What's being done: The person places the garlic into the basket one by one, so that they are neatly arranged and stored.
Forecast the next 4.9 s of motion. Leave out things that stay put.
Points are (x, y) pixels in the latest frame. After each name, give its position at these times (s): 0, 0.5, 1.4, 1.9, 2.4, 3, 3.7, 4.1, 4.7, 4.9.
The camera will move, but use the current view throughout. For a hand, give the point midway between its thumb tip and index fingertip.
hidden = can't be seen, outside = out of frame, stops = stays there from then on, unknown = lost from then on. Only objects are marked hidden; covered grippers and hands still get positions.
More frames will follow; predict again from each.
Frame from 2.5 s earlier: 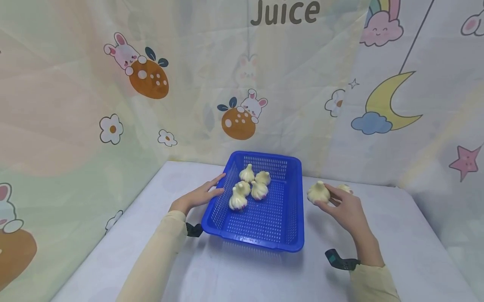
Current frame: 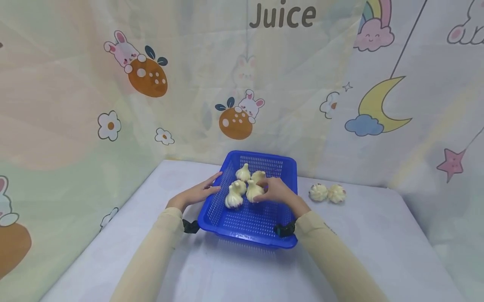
white garlic bulb: (254, 192) (254, 200) (255, 202) (254, 202) (253, 201) (253, 205) stops
right hand: (256, 195) (256, 201) (259, 204) (258, 204) (257, 202) (257, 202) (256, 201) (255, 191) (286, 171) (308, 169)

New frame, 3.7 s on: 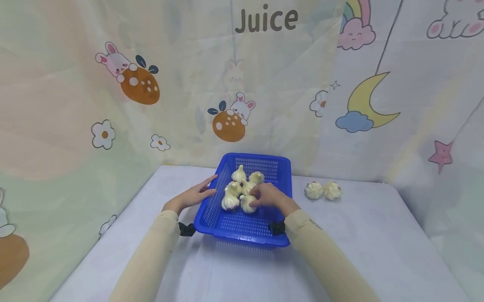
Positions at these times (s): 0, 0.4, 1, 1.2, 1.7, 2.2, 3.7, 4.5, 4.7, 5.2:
right hand: (251, 201) (249, 192) (278, 170) (300, 168) (353, 184) (349, 186) (332, 193) (331, 199) stops

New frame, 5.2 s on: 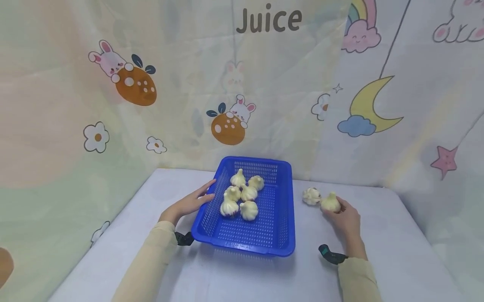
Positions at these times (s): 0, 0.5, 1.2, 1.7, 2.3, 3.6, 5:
white garlic bulb: (330, 204) (330, 203) (335, 200) (336, 193) (327, 187) (274, 195) (236, 229)
right hand: (334, 205) (335, 205) (340, 202) (341, 194) (330, 187) (276, 196) (238, 230)

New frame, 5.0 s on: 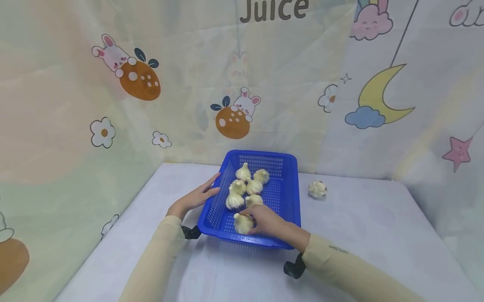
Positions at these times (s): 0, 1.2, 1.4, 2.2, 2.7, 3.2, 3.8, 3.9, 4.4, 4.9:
white garlic bulb: (244, 223) (234, 221) (234, 220) (231, 217) stops
right hand: (244, 225) (238, 224) (238, 225) (237, 221) (237, 221) (237, 221) (237, 222) (237, 222) (243, 207) (307, 167)

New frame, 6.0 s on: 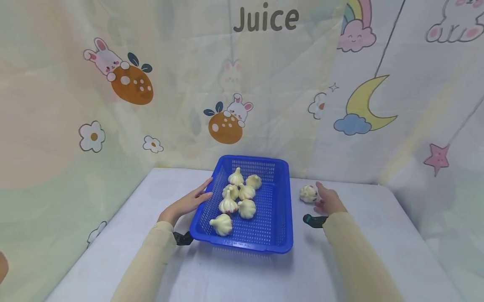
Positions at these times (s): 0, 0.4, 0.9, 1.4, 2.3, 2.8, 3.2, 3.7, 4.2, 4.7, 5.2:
white garlic bulb: (308, 195) (305, 194) (301, 196) (309, 198) (308, 200) (310, 202) (311, 203) (310, 203) (308, 196) (307, 188) (299, 184)
right hand: (324, 190) (314, 191) (312, 191) (316, 192) (313, 199) (313, 202) (314, 204) (314, 203) (312, 195) (312, 187) (305, 183)

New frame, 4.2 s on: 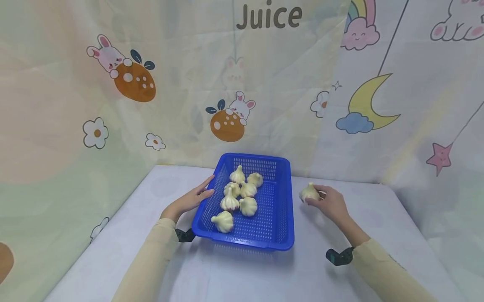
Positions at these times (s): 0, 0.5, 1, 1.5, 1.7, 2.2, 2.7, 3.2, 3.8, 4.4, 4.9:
white garlic bulb: (309, 194) (308, 186) (301, 181) (284, 190) (278, 194) (269, 201) (260, 209) (254, 216) (251, 220) stops
right hand: (314, 194) (314, 185) (306, 181) (287, 190) (283, 194) (273, 200) (262, 209) (255, 217) (253, 223) stops

